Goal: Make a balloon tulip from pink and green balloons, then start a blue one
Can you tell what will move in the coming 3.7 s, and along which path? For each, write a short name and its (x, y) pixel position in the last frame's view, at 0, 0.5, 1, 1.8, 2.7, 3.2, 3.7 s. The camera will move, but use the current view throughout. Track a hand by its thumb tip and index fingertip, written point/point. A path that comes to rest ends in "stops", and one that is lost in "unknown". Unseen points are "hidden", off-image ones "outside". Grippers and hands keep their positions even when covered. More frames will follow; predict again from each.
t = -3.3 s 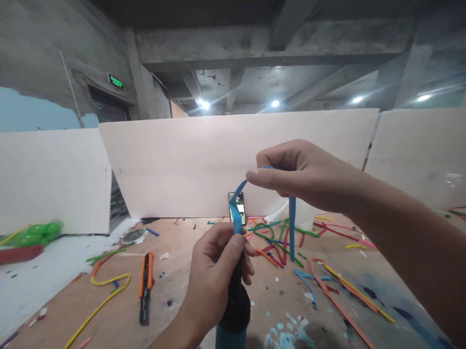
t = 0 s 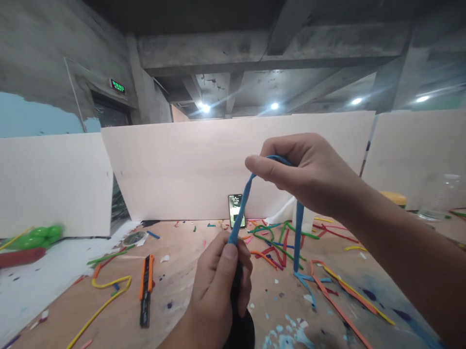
long blue balloon: (268, 158) (267, 158) (269, 157) (253, 176) (194, 197) (224, 174) (212, 147)
blue and black hand pump: (240, 330) (236, 328) (247, 334) (243, 332) (242, 325) (240, 304) (250, 297)
left hand: (235, 239)/(248, 260) (232, 240)/(244, 256) (238, 245)/(253, 270) (233, 243)/(245, 272) (207, 209)/(202, 213) (220, 203)/(219, 207) (220, 194)/(222, 200)
right hand: (246, 161)/(273, 183) (248, 161)/(271, 180) (248, 161)/(272, 181) (245, 163)/(266, 180) (238, 314)/(232, 339) (234, 287)/(229, 308) (235, 266)/(232, 279)

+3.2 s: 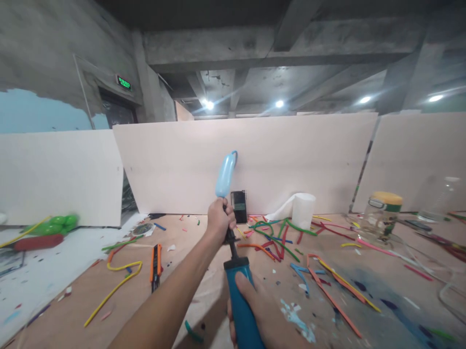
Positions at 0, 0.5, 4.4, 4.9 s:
long blue balloon: (228, 171) (217, 146) (259, 122) (263, 118)
blue and black hand pump: (240, 283) (249, 276) (216, 294) (234, 297)
left hand: (223, 197)/(222, 201) (224, 189)/(225, 195) (206, 224)/(210, 222) (216, 232)/(214, 236)
right hand: (235, 269)/(230, 287) (236, 250)/(233, 262) unknown

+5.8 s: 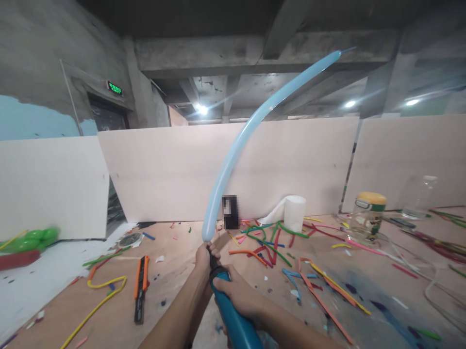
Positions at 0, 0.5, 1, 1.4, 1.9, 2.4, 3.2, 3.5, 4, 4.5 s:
long blue balloon: (254, 120) (250, 126) (282, 145) (278, 146) (274, 149) (272, 148) (272, 149) (272, 150) (268, 150) (284, 148)
blue and black hand pump: (232, 312) (292, 283) (307, 293) stops
left hand: (211, 236)/(211, 244) (208, 237)/(205, 244) (228, 256)/(225, 267) (229, 258)/(226, 268) (227, 261)/(226, 268) (228, 259)/(226, 268) (227, 260)/(226, 269) (226, 259)/(226, 268) (228, 258)/(225, 268) (233, 268)/(231, 280)
right hand: (218, 281)/(217, 273) (295, 288)/(281, 260) (228, 229)/(227, 228) (229, 233)/(229, 234) (228, 234)/(228, 237) (227, 236)/(228, 238) (226, 237)/(227, 244) (226, 239)/(225, 245) (224, 240)/(226, 246) (241, 216)/(240, 224)

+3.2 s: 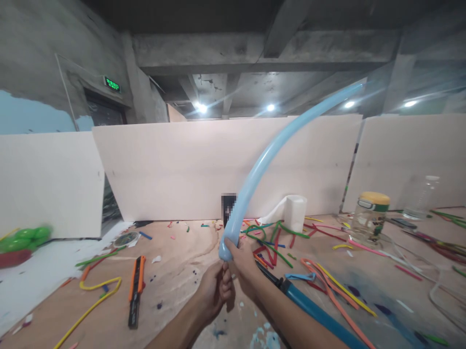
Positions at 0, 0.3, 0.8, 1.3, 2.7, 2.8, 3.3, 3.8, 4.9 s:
long blue balloon: (274, 146) (274, 148) (269, 148) (286, 145) (264, 150) (261, 152) (241, 145) (226, 143) (154, 169)
left hand: (225, 261)/(225, 271) (225, 261)/(225, 271) (227, 260)/(224, 270) (233, 271)/(231, 283) (220, 254)/(215, 264) (218, 251)/(213, 262) (217, 247)/(216, 265) (231, 258)/(229, 274) (222, 228)/(226, 241)
right hand: (225, 238)/(226, 245) (225, 239)/(224, 246) (223, 240)/(225, 247) (241, 216)/(240, 224) (221, 240)/(220, 245) (219, 242)/(217, 248) (219, 240)/(210, 249) (219, 239)/(217, 250) (222, 238)/(223, 255)

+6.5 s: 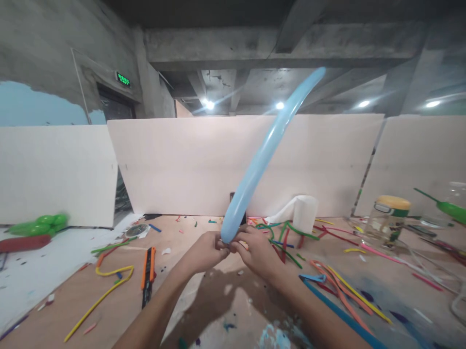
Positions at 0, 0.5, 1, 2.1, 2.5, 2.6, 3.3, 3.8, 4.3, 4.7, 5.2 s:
long blue balloon: (267, 150) (248, 113) (227, 144) (210, 139) (214, 135) (210, 133) (185, 137) (161, 185) (162, 252) (172, 261) (182, 246)
left hand: (230, 251)/(239, 249) (233, 234)/(236, 233) (231, 243)/(238, 222) (230, 224)/(226, 219) (232, 228)/(234, 206) (231, 231)/(238, 209) (232, 227)/(237, 218) (236, 228)/(243, 213) (238, 263)/(246, 215) (242, 275)/(247, 216) (256, 302)/(247, 217)
right hand: (234, 243)/(228, 247) (235, 237)/(234, 244) (238, 238)/(233, 242) (241, 229)/(237, 234) (239, 228)/(242, 241) (242, 229)/(243, 240) (239, 225)/(244, 222) (242, 232)/(242, 209) (249, 229)/(244, 214) (250, 225)/(247, 233) (256, 226)/(250, 232)

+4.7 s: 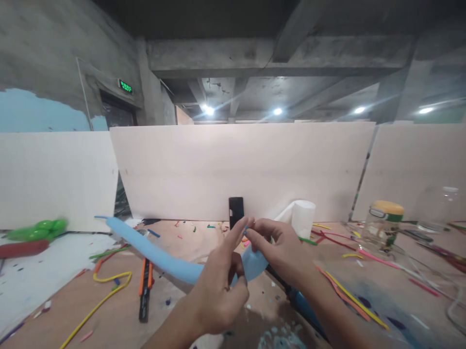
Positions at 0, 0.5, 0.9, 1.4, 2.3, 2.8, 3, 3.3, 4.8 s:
long blue balloon: (171, 265) (181, 250) (195, 228) (198, 240) (204, 238) (199, 235) (209, 264) (209, 280) (262, 307)
left hand: (239, 279)/(244, 221) (252, 305)/(244, 222) (241, 269)/(242, 218) (261, 238)/(260, 210) (253, 261)/(256, 213) (245, 247)/(261, 211) (245, 220)/(264, 213) (244, 223)/(255, 229) (245, 237)/(245, 232)
right hand: (247, 230)/(244, 237) (252, 231)/(247, 236) (251, 227)/(250, 236) (262, 218)/(263, 225) (262, 216)/(258, 216) (261, 216)/(261, 221) (254, 221)/(257, 227) (253, 230)/(258, 236) (251, 240)/(249, 246)

